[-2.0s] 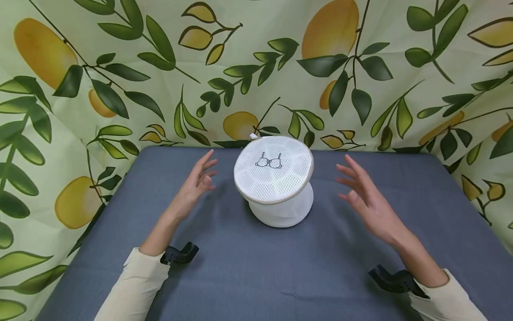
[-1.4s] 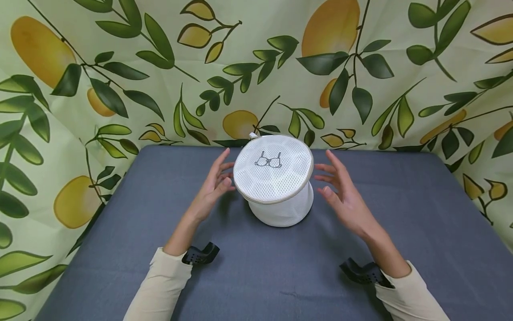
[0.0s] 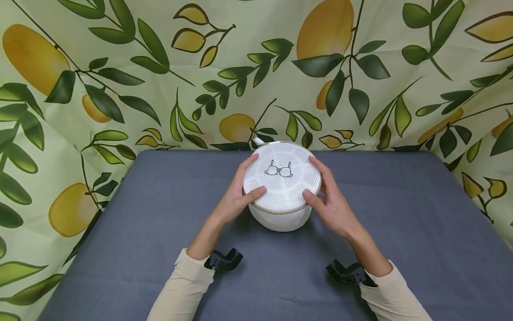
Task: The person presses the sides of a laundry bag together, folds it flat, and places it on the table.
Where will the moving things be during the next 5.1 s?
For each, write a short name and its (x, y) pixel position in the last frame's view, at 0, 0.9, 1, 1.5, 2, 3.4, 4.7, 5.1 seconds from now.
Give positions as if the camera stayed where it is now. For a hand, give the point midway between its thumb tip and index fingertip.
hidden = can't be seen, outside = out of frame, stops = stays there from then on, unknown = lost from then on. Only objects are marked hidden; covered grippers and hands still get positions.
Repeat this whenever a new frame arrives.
white mesh laundry bag: (281, 185) (284, 190) (284, 190) (284, 195) (284, 196) (283, 201) stops
left hand: (264, 171) (271, 177) (272, 177) (273, 184) (275, 186) (278, 190) (275, 192) (274, 192)
right hand: (310, 175) (305, 178) (304, 179) (301, 183) (299, 185) (295, 190) (293, 193) (292, 193)

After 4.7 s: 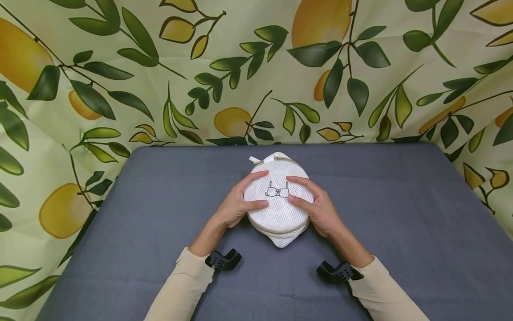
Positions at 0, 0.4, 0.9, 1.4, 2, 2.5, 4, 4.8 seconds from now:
left hand: (272, 189) (271, 188) (273, 160) (288, 158) (293, 159) (295, 166) (289, 171) (287, 184)
right hand: (290, 189) (290, 189) (292, 191) (313, 217) (304, 241) (305, 229) (293, 212) (294, 208)

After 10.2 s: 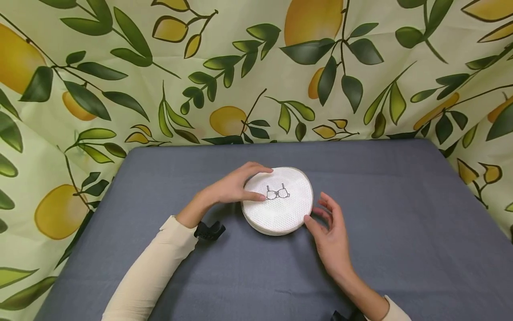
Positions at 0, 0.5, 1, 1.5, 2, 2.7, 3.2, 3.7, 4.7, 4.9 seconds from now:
left hand: (272, 186) (264, 189) (273, 196) stops
right hand: (315, 206) (301, 185) (290, 181) (288, 186) (287, 189) (284, 188) (284, 190) (284, 189) (283, 197) (272, 224)

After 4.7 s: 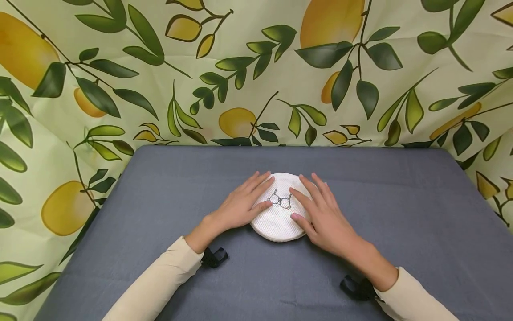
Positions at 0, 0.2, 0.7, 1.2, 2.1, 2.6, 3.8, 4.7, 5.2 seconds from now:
left hand: (275, 191) (279, 182) (304, 190) (307, 192) (307, 193) (308, 196) (276, 183) (283, 201) (285, 202)
right hand: (292, 204) (281, 231) (267, 253) (268, 251) (270, 248) unknown

